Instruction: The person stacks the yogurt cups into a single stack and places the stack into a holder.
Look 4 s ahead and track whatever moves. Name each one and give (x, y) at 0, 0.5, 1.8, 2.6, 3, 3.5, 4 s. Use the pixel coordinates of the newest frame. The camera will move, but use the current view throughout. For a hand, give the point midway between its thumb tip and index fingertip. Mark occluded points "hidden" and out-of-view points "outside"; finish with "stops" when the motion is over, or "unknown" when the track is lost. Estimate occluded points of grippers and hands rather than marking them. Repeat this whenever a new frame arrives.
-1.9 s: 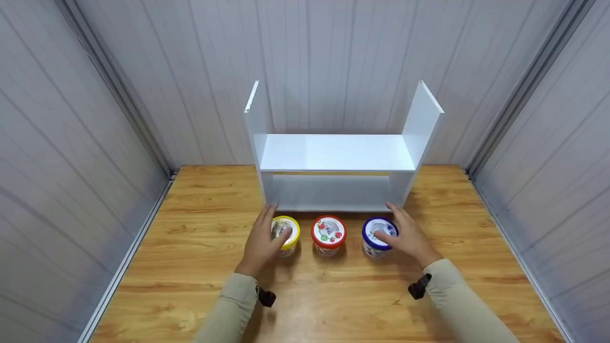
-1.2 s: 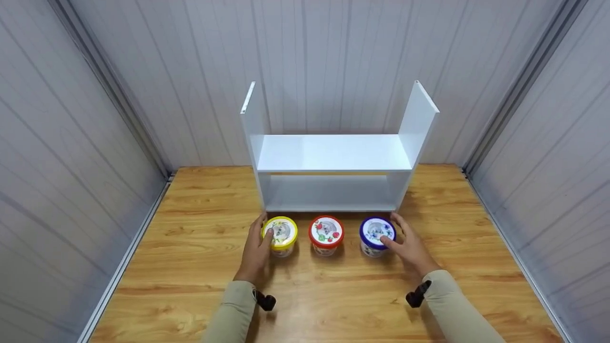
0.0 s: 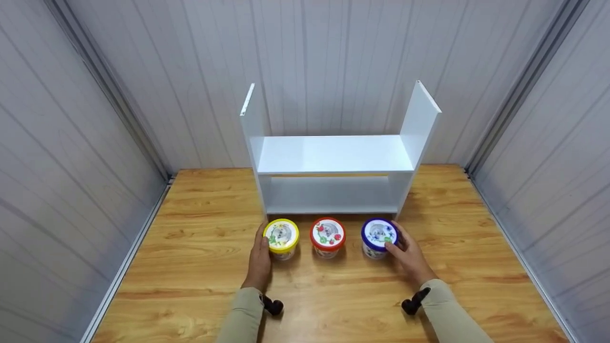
yogurt cup with blue lid: (378, 238) (376, 238) (375, 236) (371, 220) (367, 211) (357, 206) (345, 204)
right hand: (386, 230) (383, 231) (382, 231) (378, 214) (373, 207) (362, 201) (350, 200)

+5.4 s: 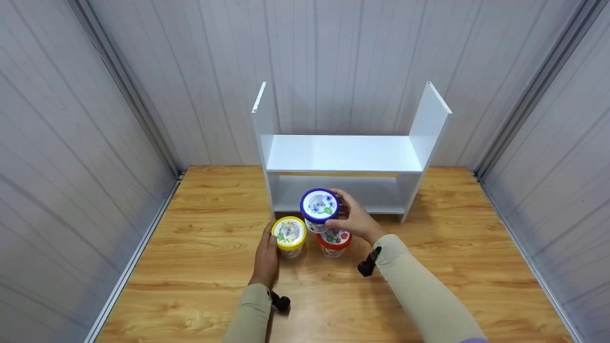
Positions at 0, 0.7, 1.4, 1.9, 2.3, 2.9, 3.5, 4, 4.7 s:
yogurt cup with blue lid: (319, 210) (309, 212) (299, 214) (293, 217) (290, 218) stops
right hand: (324, 205) (312, 207) (304, 209) (297, 212) (294, 213) (291, 213) (297, 211) (310, 209) (328, 215)

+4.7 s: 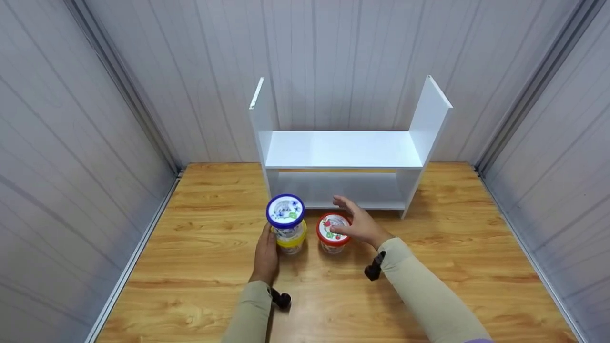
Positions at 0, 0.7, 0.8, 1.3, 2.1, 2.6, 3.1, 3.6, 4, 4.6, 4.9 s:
yogurt cup with red lid: (334, 233) (334, 233) (333, 233) (334, 233) (335, 230) (336, 224) (334, 219) (333, 214) (332, 209) (332, 202) (331, 199)
right hand: (328, 211) (334, 221) (335, 222) (336, 226) (336, 224) (337, 218) (336, 213) (335, 207) (334, 203) (333, 194) (333, 192)

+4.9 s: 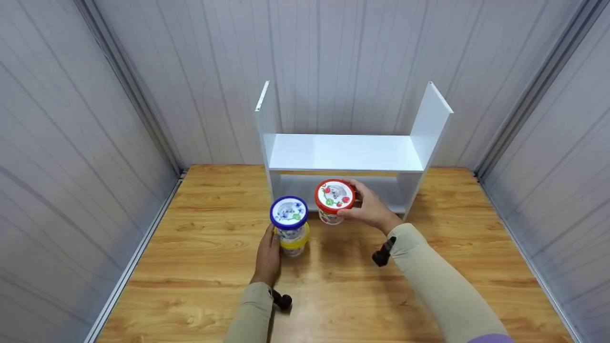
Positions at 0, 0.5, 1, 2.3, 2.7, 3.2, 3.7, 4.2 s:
yogurt cup with red lid: (335, 200) (331, 196) (325, 192) (308, 192) (301, 193) (294, 195) (290, 197) (289, 197)
right hand: (335, 194) (331, 189) (326, 185) (309, 184) (302, 184) (295, 185) (291, 187) (289, 186)

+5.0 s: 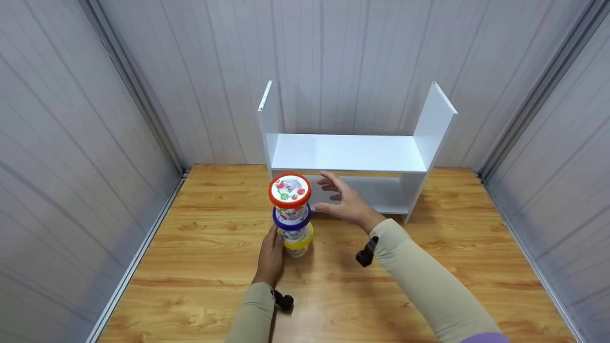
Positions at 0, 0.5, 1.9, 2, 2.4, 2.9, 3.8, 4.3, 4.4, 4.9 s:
yogurt cup with blue lid: (292, 226) (292, 226) (292, 226) (292, 226) (292, 226) (292, 226) (292, 226) (293, 226) (293, 225) (308, 224)
yogurt cup with red lid: (290, 197) (290, 197) (290, 197) (290, 197) (290, 197) (290, 197) (290, 197) (290, 197) (290, 196) (307, 196)
yogurt cup with yellow lid: (296, 244) (297, 245) (297, 244) (297, 244) (297, 244) (297, 244) (296, 243) (296, 244) (297, 243) (311, 242)
left hand: (277, 223) (277, 224) (277, 224) (277, 224) (278, 224) (279, 223) (287, 229) (290, 229) (291, 229) (306, 229)
right hand: (314, 186) (344, 183) (417, 170) (420, 168) (429, 162) (424, 159) stops

